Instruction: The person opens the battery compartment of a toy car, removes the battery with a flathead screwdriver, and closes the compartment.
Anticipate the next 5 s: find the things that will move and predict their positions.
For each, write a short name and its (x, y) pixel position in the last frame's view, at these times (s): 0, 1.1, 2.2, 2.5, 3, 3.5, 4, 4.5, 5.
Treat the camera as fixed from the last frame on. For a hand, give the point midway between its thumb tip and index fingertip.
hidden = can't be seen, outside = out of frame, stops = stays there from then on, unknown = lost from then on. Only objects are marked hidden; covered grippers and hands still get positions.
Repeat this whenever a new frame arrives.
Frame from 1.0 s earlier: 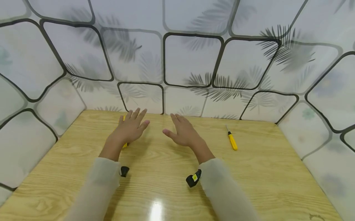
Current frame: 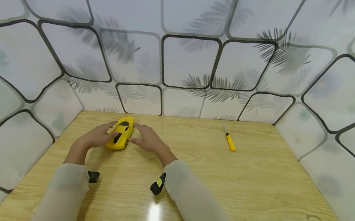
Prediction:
yellow toy car: (121, 133) (121, 133) (137, 134) (143, 134) (153, 134) (170, 136) (183, 138) (195, 141) (195, 141)
left hand: (119, 128) (117, 132) (133, 132) (140, 132) (150, 133) (166, 134) (179, 136) (190, 139) (191, 140)
right hand: (132, 131) (125, 135) (141, 135) (147, 135) (158, 135) (173, 137) (186, 139) (198, 143) (199, 142)

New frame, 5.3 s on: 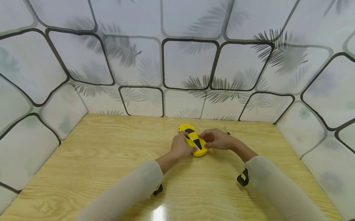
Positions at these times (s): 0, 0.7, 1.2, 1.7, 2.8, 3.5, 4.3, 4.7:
yellow toy car: (193, 139) (192, 140) (192, 140) (191, 140) (192, 142) (190, 142) (188, 153) (188, 156)
left hand: (192, 141) (181, 135) (184, 133) (185, 134) (182, 143) (182, 144) (177, 156) (176, 161)
right hand: (200, 141) (201, 138) (197, 144) (196, 148) (203, 144) (200, 147) (199, 157) (199, 160)

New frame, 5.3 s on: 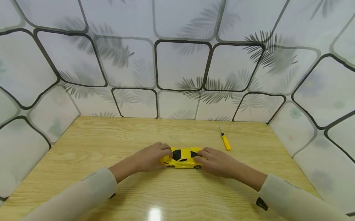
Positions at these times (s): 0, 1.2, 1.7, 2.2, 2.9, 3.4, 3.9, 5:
yellow toy car: (183, 158) (185, 146) (184, 143) (184, 141) (183, 141) stops
left hand: (169, 163) (170, 149) (169, 142) (169, 138) (168, 137) (168, 137) (167, 133) (165, 134)
right hand: (198, 164) (200, 146) (199, 141) (199, 139) stops

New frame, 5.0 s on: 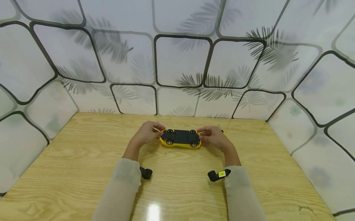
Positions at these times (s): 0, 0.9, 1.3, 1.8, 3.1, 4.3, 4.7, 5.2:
left hand: (164, 131) (165, 128) (171, 130) (177, 138) stops
right hand: (198, 134) (198, 131) (191, 130) (186, 134) (185, 146) (186, 149) (180, 154) (180, 154)

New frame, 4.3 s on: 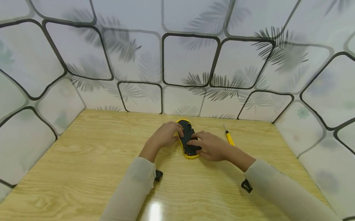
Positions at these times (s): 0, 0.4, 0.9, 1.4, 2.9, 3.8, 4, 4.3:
left hand: (181, 138) (181, 138) (182, 137) (182, 130) (180, 135) stops
right hand: (191, 148) (185, 153) (185, 153) (185, 153) (185, 151) (191, 133) (190, 134) (190, 136)

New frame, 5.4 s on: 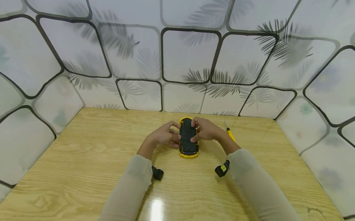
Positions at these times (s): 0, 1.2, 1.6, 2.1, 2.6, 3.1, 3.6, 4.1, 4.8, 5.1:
black battery cover: (188, 135) (188, 134) (188, 132) (192, 126) (205, 121) (206, 124) (205, 125) stops
right hand: (191, 134) (191, 128) (189, 127) (197, 119) (209, 115) (211, 117) (210, 119) (209, 120) (215, 117) (222, 119)

